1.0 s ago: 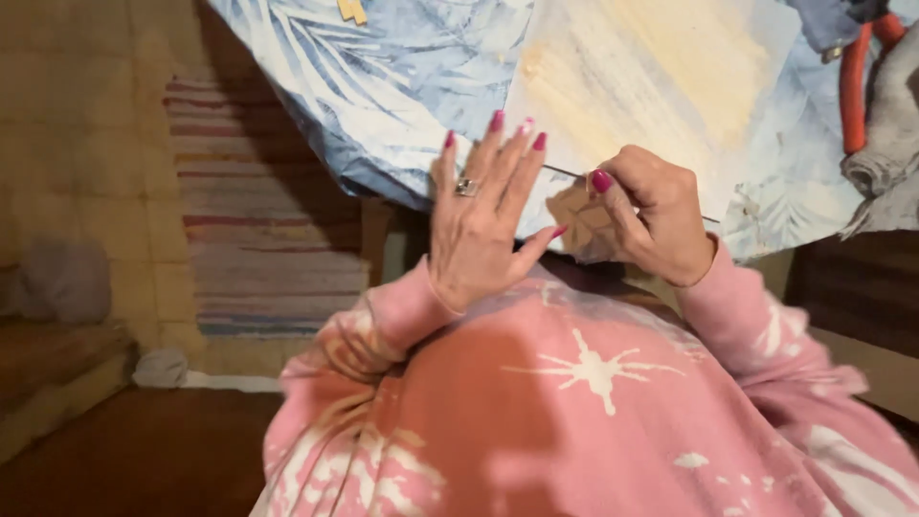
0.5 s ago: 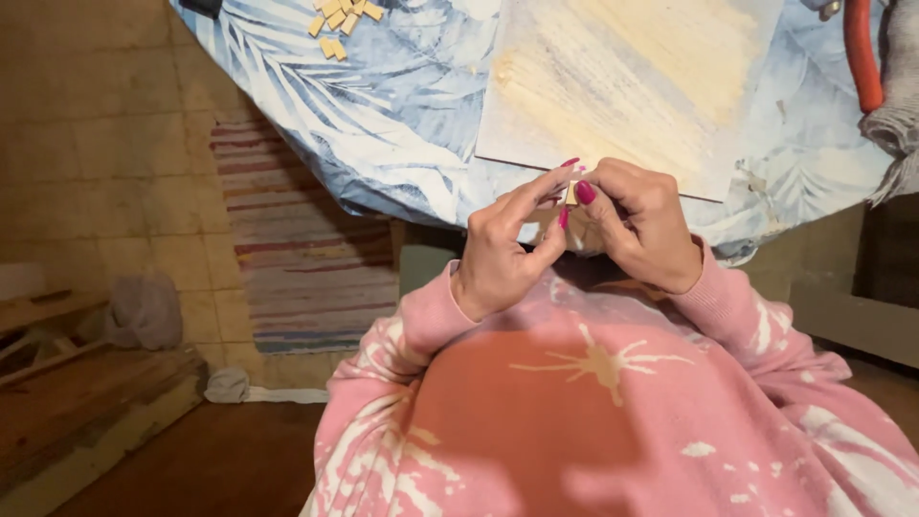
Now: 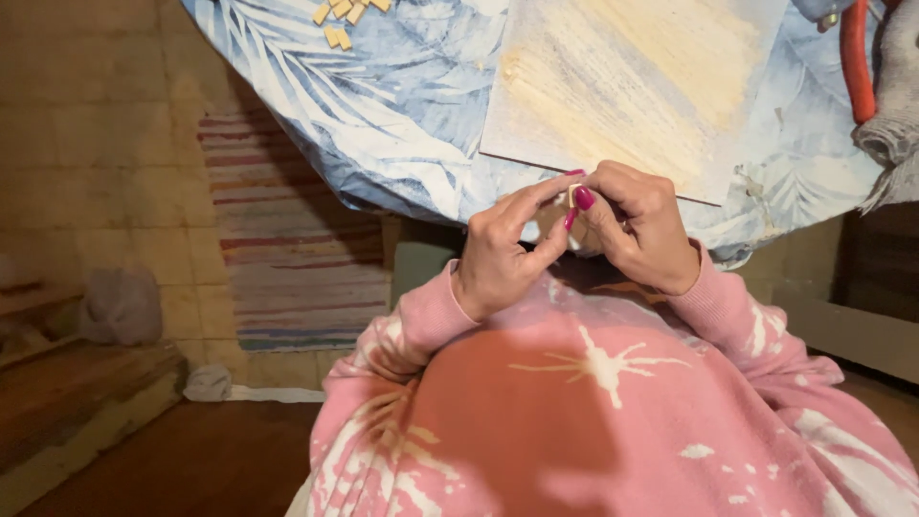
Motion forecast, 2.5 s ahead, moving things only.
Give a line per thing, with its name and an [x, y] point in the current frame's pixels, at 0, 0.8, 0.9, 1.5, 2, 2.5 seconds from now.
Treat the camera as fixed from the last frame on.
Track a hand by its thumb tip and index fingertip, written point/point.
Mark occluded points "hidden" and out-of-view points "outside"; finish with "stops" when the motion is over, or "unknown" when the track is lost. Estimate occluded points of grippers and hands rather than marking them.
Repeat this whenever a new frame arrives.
small wooden tile: [573, 195] hidden hidden hidden [583, 208] [590, 212]
left hand: [562, 221]/[567, 174] [554, 258]/[523, 168] [556, 260]/[524, 170] [555, 261]/[522, 167] [558, 229]/[568, 164] [589, 233]/[601, 191]
right hand: [582, 197]/[582, 191] [556, 167]/[567, 170] [536, 159]/[542, 157] [580, 176]/[586, 172] [592, 210]/[594, 214] [598, 211]/[592, 207]

